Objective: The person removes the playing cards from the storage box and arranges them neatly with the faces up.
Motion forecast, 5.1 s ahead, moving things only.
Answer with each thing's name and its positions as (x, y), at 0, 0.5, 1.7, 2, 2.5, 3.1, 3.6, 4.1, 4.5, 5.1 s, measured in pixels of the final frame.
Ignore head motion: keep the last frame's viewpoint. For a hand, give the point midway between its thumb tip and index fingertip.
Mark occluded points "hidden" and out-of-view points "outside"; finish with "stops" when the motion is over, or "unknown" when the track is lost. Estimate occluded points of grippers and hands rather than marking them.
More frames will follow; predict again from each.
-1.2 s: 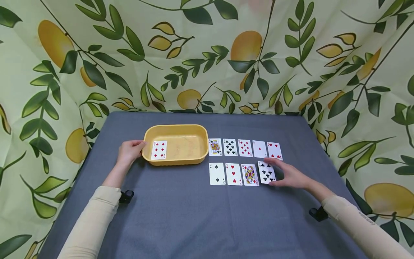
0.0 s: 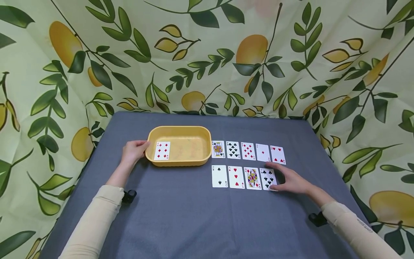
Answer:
right hand: (271, 177) (265, 165) (209, 140) (192, 138) (170, 144) (162, 149) (162, 149) unknown

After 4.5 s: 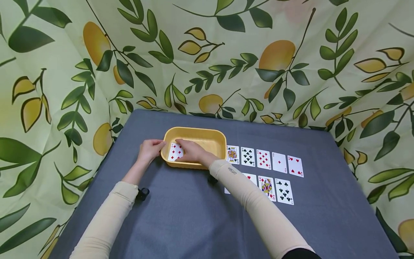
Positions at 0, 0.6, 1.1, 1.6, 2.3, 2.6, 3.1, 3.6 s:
six of diamonds card: (176, 151) (176, 151) (183, 149) (208, 144) (253, 160) (274, 172) (298, 183) (303, 191)
right hand: (175, 151) (175, 150) (183, 148) (209, 143) (256, 160) (277, 173) (300, 185) (305, 193)

